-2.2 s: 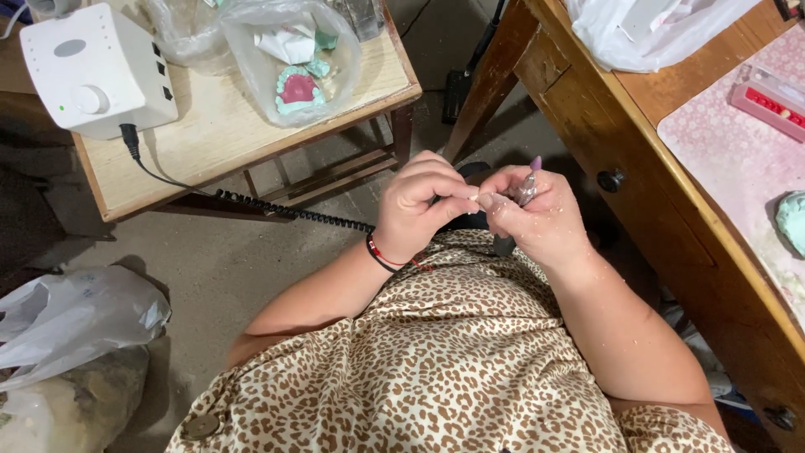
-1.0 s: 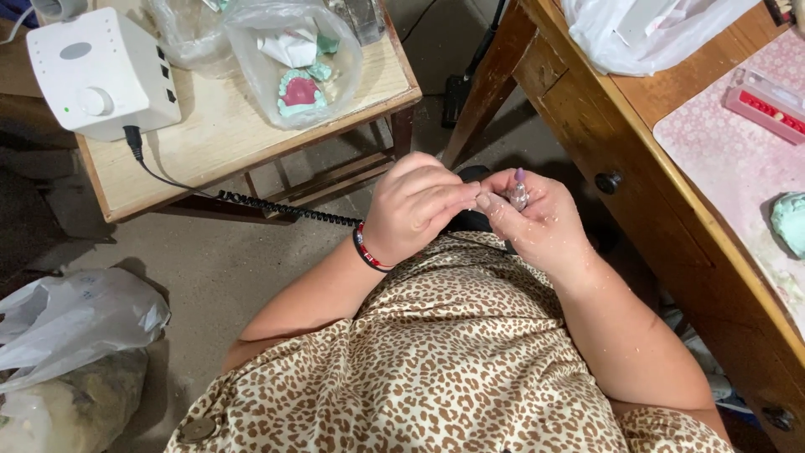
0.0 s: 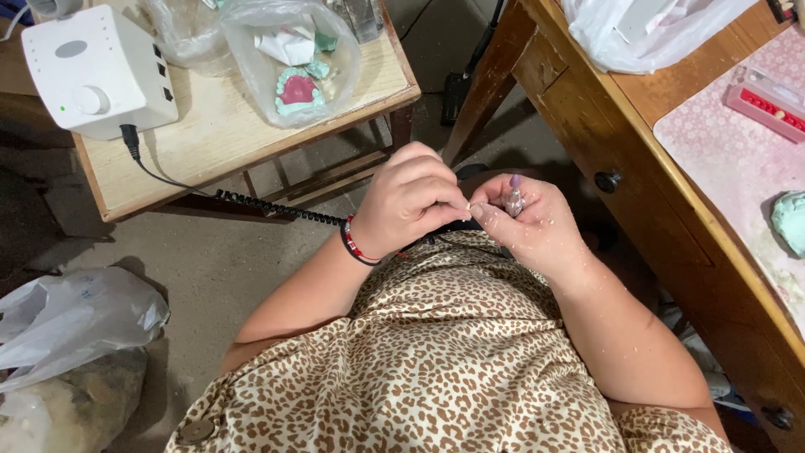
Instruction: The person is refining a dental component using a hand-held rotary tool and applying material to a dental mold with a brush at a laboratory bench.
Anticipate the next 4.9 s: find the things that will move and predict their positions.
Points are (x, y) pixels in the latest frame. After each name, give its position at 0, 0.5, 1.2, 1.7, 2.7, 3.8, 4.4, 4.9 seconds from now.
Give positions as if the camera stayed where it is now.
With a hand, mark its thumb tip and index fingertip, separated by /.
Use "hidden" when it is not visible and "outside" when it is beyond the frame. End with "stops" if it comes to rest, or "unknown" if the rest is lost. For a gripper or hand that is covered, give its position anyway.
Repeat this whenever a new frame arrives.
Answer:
left hand: (474, 207)/(467, 204) (472, 217)/(461, 214) (480, 227)/(472, 220) (478, 222)/(471, 217) (476, 219)/(468, 213) (475, 204)/(477, 205) (475, 206)/(474, 208) (477, 217)/(468, 212)
right hand: (478, 209)/(479, 207) (475, 212)/(478, 220) (468, 234)/(483, 220) (470, 223)/(487, 218) (468, 225)/(484, 215) (483, 203)/(485, 205) (481, 211)/(487, 208) (473, 228)/(487, 221)

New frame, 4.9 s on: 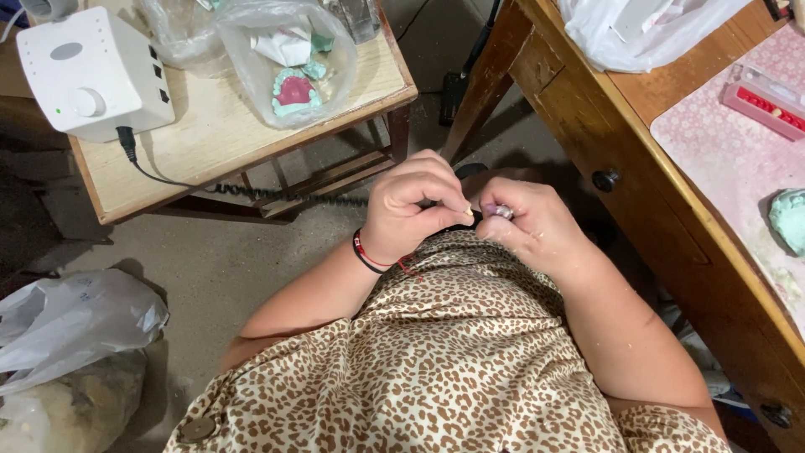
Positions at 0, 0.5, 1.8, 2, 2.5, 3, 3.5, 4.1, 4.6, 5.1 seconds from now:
rotary handpiece with purple bur: (506, 213) (498, 213) (500, 209) (500, 208) (499, 209) (499, 208) (496, 209) (497, 206) (513, 202) (507, 187)
left hand: (476, 216)/(467, 211) (481, 223)/(468, 213) (481, 218)/(468, 210) (480, 216)/(466, 210) (480, 216)/(467, 211) (481, 216)/(469, 207) (480, 216)/(467, 208) (477, 209)/(465, 204) (467, 194)/(460, 201) (428, 189)/(420, 191)
right hand: (472, 227)/(486, 220) (469, 222)/(481, 217) (468, 225)/(487, 208) (469, 222)/(490, 206) (466, 226)/(488, 208) (467, 226)/(483, 210) (471, 213)/(483, 213) (468, 210)/(484, 211) (477, 204)/(478, 199) (472, 190)/(475, 185)

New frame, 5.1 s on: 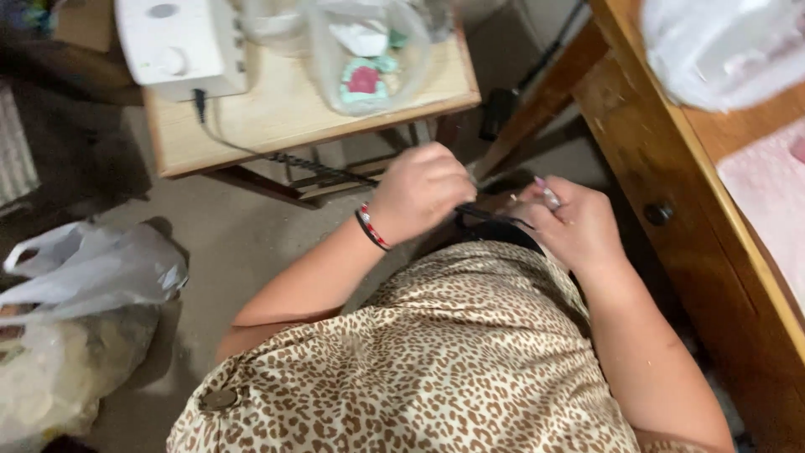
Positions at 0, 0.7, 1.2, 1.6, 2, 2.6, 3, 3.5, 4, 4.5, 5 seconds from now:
rotary handpiece with purple bur: (553, 205) (551, 178) (511, 176) (412, 162) (266, 111) hidden hidden hidden hidden hidden hidden
left hand: (481, 193)/(471, 194) (218, 99)/(230, 109) (469, 270)/(467, 256) (415, 232)/(408, 223) (290, 152)/(291, 152) (356, 143)/(355, 142) (718, 251)/(711, 248) outside/(797, 196) outside outside outside
right hand: (518, 202)/(521, 198) (508, 170)/(512, 172) (454, 161)/(464, 149) (509, 153)/(490, 162) (547, 209)/(530, 169) (609, 293)/(605, 229) outside outside outside outside outside

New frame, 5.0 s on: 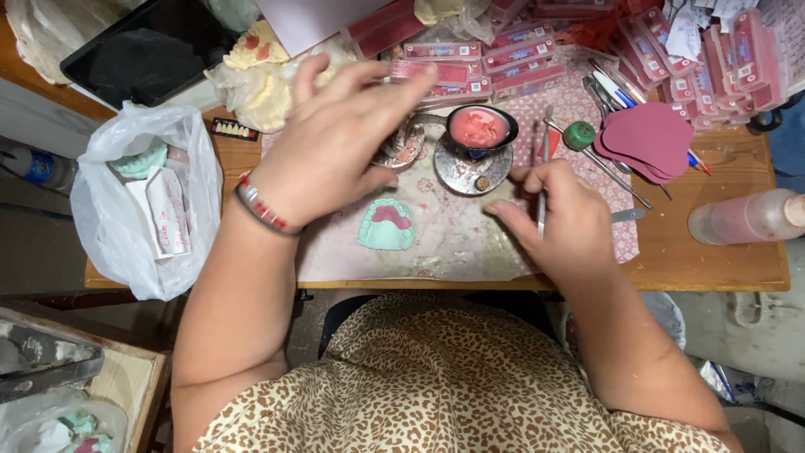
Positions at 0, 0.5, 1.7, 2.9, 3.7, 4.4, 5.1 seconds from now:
green dental cast with pink wax: (386, 224) (389, 227) (419, 222) (412, 224) stops
metal wax carving tool: (543, 182) (606, 204) (556, 179) stops
left hand: (396, 179)/(431, 69) (385, 221)/(380, 214) (422, 210)/(432, 194) (418, 213)/(426, 195) stops
right hand: (490, 209)/(533, 190) (589, 208)/(588, 218) (569, 161)/(546, 161) (566, 164)/(543, 162) stops

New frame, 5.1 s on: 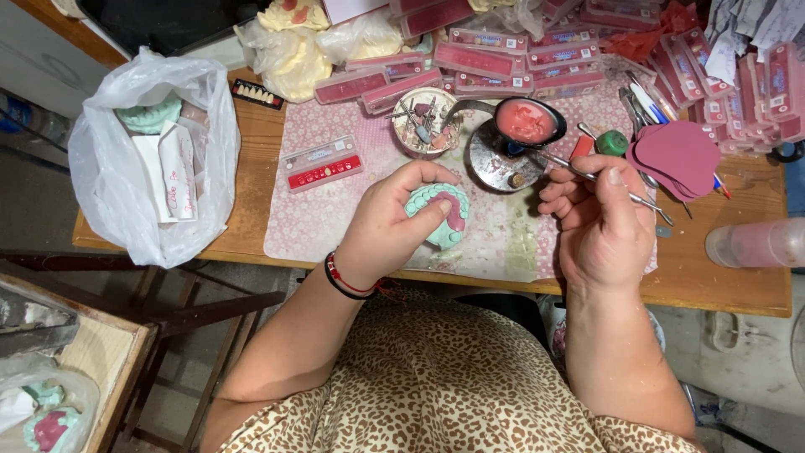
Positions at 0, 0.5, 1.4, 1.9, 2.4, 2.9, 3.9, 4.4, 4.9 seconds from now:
metal wax carving tool: (604, 184) (605, 184) (602, 177) (601, 178) (602, 179) (602, 188) (639, 180) (578, 191) (580, 188)
left hand: (448, 203)/(455, 185) (447, 203)/(454, 185) (444, 198)/(441, 135) (445, 198)/(441, 136) (443, 202)/(438, 135) (446, 206)/(440, 135) (442, 200)/(441, 133) (441, 206)/(438, 135) (439, 205)/(435, 136)
right hand: (608, 173)/(582, 167) (609, 171)/(581, 166) (615, 168)/(589, 163) (615, 167)/(590, 164) (616, 172)/(589, 165) (614, 178)/(587, 175) (646, 224)/(629, 160) (580, 194)/(573, 184) (649, 182)/(664, 137)

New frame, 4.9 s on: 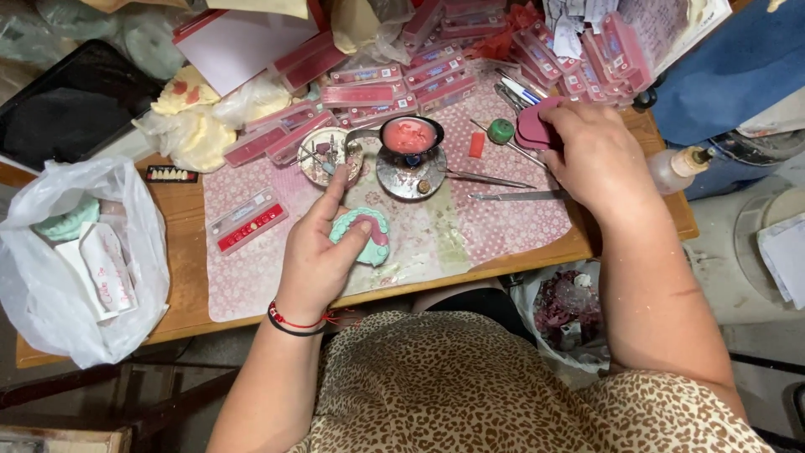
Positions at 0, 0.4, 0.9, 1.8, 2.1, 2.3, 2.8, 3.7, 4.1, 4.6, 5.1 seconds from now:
metal wax carving tool: (491, 180) (491, 180) (491, 180) (491, 180) (491, 180) (491, 180) (491, 180) (488, 163) (496, 167) (495, 167) (490, 163)
stack of pink wax plates: (548, 126) (547, 124) (543, 113) (442, 62) stops
left hand: (367, 228)/(344, 168) (364, 222)/(343, 166) (368, 223)/(348, 165) (364, 224)/(345, 164) (363, 222)/(344, 165) (362, 223)/(343, 167) (366, 223)/(346, 164) (373, 228)/(371, 193) (375, 232)/(378, 207) (374, 235)/(381, 211) (368, 225)/(351, 167)
right hand: (547, 157)/(545, 115) (571, 153)/(543, 104) (568, 129)/(556, 102) (465, 101)/(444, 53) (455, 84)/(447, 52) (455, 81)/(444, 53) (494, 185)/(501, 173) (484, 154)/(465, 153) (488, 158)/(470, 153) stops

